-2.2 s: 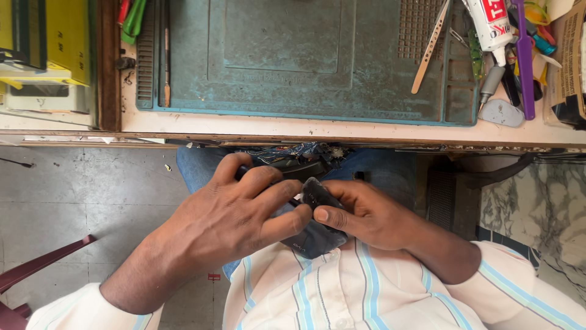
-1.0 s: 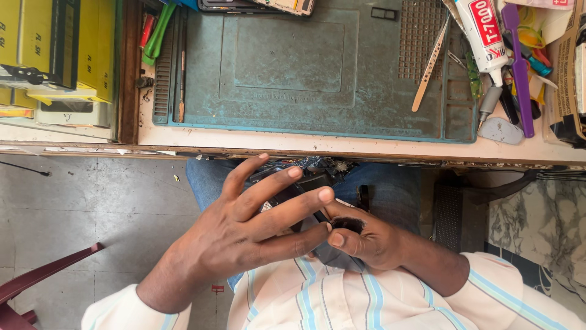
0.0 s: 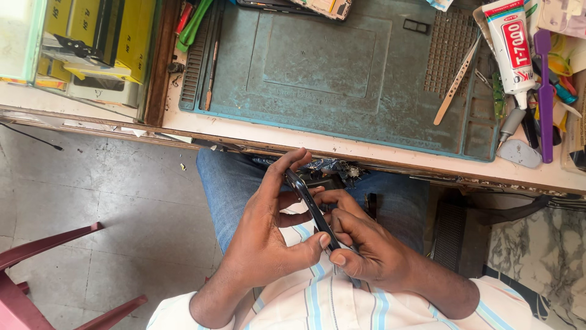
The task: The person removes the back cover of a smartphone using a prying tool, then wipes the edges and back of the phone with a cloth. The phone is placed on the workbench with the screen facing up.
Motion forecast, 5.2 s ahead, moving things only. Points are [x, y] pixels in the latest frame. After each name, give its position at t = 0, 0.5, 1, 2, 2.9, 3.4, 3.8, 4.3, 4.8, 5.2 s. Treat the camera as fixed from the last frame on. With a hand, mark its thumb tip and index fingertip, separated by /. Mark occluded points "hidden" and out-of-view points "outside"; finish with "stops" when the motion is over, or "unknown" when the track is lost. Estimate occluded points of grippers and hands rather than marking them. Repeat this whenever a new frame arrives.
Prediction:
dark smartphone: [319, 217] [327, 224] [327, 210] [339, 216] [336, 213] [334, 209] [342, 221] [347, 233] [347, 237] [347, 239]
dark glossy phone back cover: [316, 217] [323, 224] [323, 210] [339, 216] [336, 213] [334, 209] [342, 221] [347, 233] [347, 237] [347, 239]
black-handled flat prying tool: hidden hidden hidden [389, 210] [399, 210] [387, 203] [379, 202] [384, 215] [382, 218] [379, 221]
left hand: [323, 238]/[298, 148] [322, 226]/[288, 144] [324, 213]/[270, 121] [349, 229]/[321, 148] [347, 224]/[323, 148] [341, 226]/[319, 149] [350, 238]/[336, 151] [352, 257]/[344, 170] [353, 264]/[345, 178] [356, 262]/[345, 179]
right hand: [341, 249]/[346, 249] [352, 242]/[333, 233] [351, 206]/[341, 215] [361, 220]/[360, 189] [395, 210]/[399, 187] [373, 210]/[371, 219] [375, 206]/[376, 218] [374, 217]/[374, 225] [371, 220]/[370, 232] [366, 221]/[368, 231]

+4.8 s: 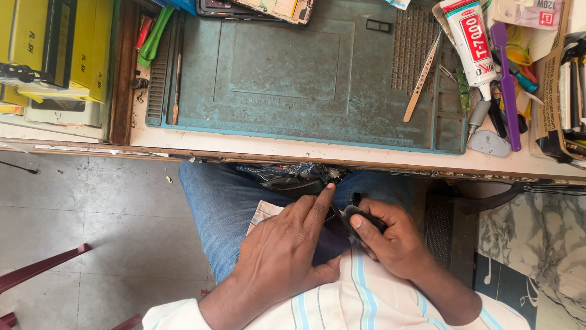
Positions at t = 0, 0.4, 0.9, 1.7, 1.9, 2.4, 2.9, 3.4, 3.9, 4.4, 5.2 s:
dark smartphone: [328, 241] [328, 243] [331, 247] [335, 250] [335, 250] [337, 253] [339, 252] [308, 196] [301, 208] [303, 207] [295, 208]
dark glossy phone back cover: [328, 241] [328, 243] [331, 247] [335, 250] [335, 250] [337, 253] [339, 252] [308, 196] [298, 208] [295, 207] [290, 209]
black-handled flat prying tool: [363, 218] [361, 221] [363, 221] [364, 213] [367, 215] [368, 218] [367, 212] [367, 205] [345, 206] [342, 207] [330, 199]
left hand: [336, 267]/[323, 182] [339, 265]/[322, 183] [341, 271]/[327, 188] [337, 277]/[334, 193] [340, 278]/[335, 194] [336, 282]/[343, 184] [334, 284]/[342, 183] [329, 207]/[296, 135] [316, 193]/[284, 146] [307, 206]/[287, 144] [305, 199]/[275, 150]
right hand: [352, 221]/[353, 233] [348, 223]/[352, 232] [351, 222]/[352, 229] [356, 213]/[352, 224] [353, 215]/[351, 226] [352, 220]/[346, 222] [350, 206]/[348, 204] [353, 200]/[338, 190] [323, 212]/[319, 186] [319, 219]/[318, 190] [316, 226]/[316, 211]

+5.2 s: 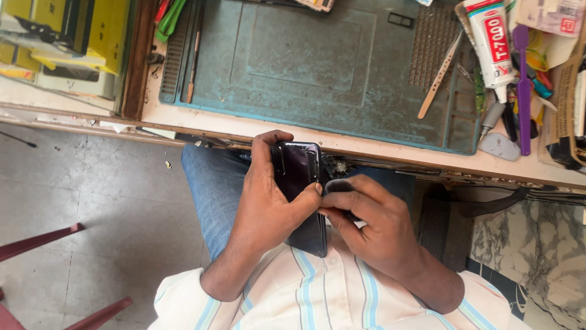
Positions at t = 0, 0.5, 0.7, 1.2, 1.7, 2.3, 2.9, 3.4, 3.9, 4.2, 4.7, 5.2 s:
dark smartphone: [304, 196] [299, 198] [301, 198] [302, 197] [302, 198] [296, 199] [302, 197] [291, 192] [290, 193] [294, 186] [294, 190] [283, 202]
dark glossy phone back cover: [299, 196] [291, 196] [288, 197] [288, 197] [290, 201] [289, 200] [287, 198] [285, 192] [290, 193] [294, 186] [294, 190] [283, 202]
black-handled flat prying tool: [340, 189] [333, 198] [333, 200] [337, 203] [338, 200] [336, 199] [337, 200] [327, 195] [340, 196] [343, 183] [341, 184] [339, 200]
left hand: [314, 187]/[287, 137] [301, 188]/[274, 138] [297, 190]/[272, 134] [290, 198]/[270, 132] [296, 193]/[273, 135] [298, 194]/[269, 139] [292, 200]/[272, 135] [298, 187]/[266, 142] [298, 186]/[254, 134] [297, 191]/[246, 129] [271, 186]/[272, 139] [227, 171]/[292, 140]
right hand: [323, 215]/[324, 200] [317, 225]/[313, 209] [315, 225]/[312, 209] [315, 225]/[324, 214] [316, 223]/[325, 212] [316, 219]/[326, 209] [317, 223]/[326, 215] [314, 219]/[313, 205] [319, 214]/[321, 204] [323, 197]/[326, 190] [322, 203]/[328, 195] [309, 214]/[322, 205]

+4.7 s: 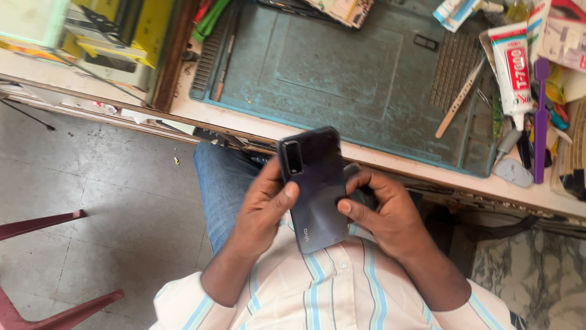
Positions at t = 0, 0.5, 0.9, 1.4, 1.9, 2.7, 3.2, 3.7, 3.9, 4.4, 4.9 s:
dark smartphone: [315, 190] [302, 201] [298, 205] [296, 225] [307, 210] [301, 201] [295, 201] [296, 201] [297, 201] [292, 207] [302, 214]
dark glossy phone back cover: [315, 190] [302, 201] [298, 205] [296, 226] [305, 219] [293, 227] [288, 230] [286, 234] [287, 235] [288, 233] [297, 235]
black-handled flat prying tool: [360, 189] [354, 205] [352, 209] [355, 182] [360, 192] [354, 198] [351, 202] [350, 208] [350, 209] [356, 198] [336, 197]
left hand: [298, 182]/[299, 139] [258, 163]/[318, 142] [248, 165]/[311, 148] [277, 211]/[330, 194] [286, 212]/[338, 178] [276, 195]/[334, 171] [269, 192]/[330, 169] [272, 190]/[331, 170] [275, 190]/[332, 171] [291, 215]/[331, 165] [316, 221]/[341, 175]
right hand: [340, 205]/[345, 198] [324, 216]/[336, 208] [322, 219]/[330, 213] [325, 214]/[334, 185] [330, 214]/[341, 200] [325, 216]/[340, 205] [328, 225]/[336, 215] [328, 233]/[339, 220] [329, 234]/[340, 220] [335, 224]/[342, 210] [350, 214]/[316, 215]

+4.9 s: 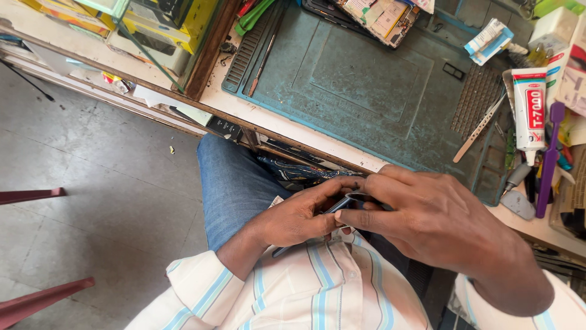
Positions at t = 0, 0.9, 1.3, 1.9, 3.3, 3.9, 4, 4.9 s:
dark smartphone: [325, 214] [323, 214] [314, 219] [311, 217] [314, 217] [311, 214] [310, 213] [305, 209]
dark glossy phone back cover: [320, 233] [323, 228] [318, 225] [315, 235] [302, 239] [316, 237] [315, 237] [320, 231]
black-handled flat prying tool: [364, 200] [357, 198] [350, 198] [352, 216] [314, 225] [349, 203] [352, 198] [381, 207]
left hand: [342, 221]/[365, 182] [346, 204]/[358, 176] [340, 196]/[358, 175] [337, 196]/[358, 170] [340, 190]/[348, 173] [333, 187]/[341, 169] [332, 185]/[339, 169] [324, 179]/[336, 166]
right hand: [375, 218]/[344, 215] [357, 233]/[367, 217] [345, 229]/[345, 213] [358, 251]/[353, 235] [336, 247]/[319, 236] [317, 253]/[344, 211] [319, 255]/[344, 203] [355, 204]/[369, 165]

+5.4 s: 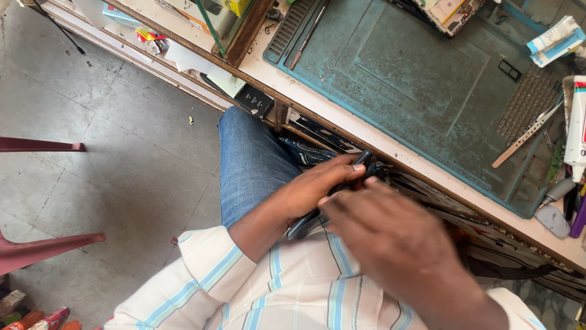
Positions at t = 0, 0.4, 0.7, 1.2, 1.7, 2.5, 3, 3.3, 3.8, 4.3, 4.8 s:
dark smartphone: [328, 197] [328, 193] [325, 196] [328, 195] [326, 196] [313, 192] [300, 189] [299, 188] [296, 186] [294, 184] [299, 185]
dark glossy phone back cover: [316, 225] [306, 228] [387, 206] [392, 213] [392, 216] [366, 204] [351, 194] [351, 195] stops
black-handled flat prying tool: [359, 203] [319, 206] [312, 214] [315, 219] [313, 225] [280, 217] [278, 217] [280, 222] [276, 233] [280, 236] [283, 235]
left hand: [360, 167]/[367, 155] [357, 165]/[369, 158] [358, 168]/[373, 162] [354, 171]/[375, 159] [350, 172]/[373, 156] [327, 175]/[344, 145] [311, 164]/[329, 150] [307, 167]/[324, 141] [298, 161]/[319, 153] [294, 162]/[316, 134] [305, 155]/[333, 161]
right hand: [337, 228]/[328, 202] [312, 237]/[315, 220] [311, 236]/[315, 228] [314, 236]/[319, 231] [321, 236]/[317, 232] [297, 231]/[287, 227] [288, 231]/[286, 231] [293, 233]/[286, 230] [295, 238]/[285, 234] [297, 244]/[288, 239] [299, 240]/[294, 235]

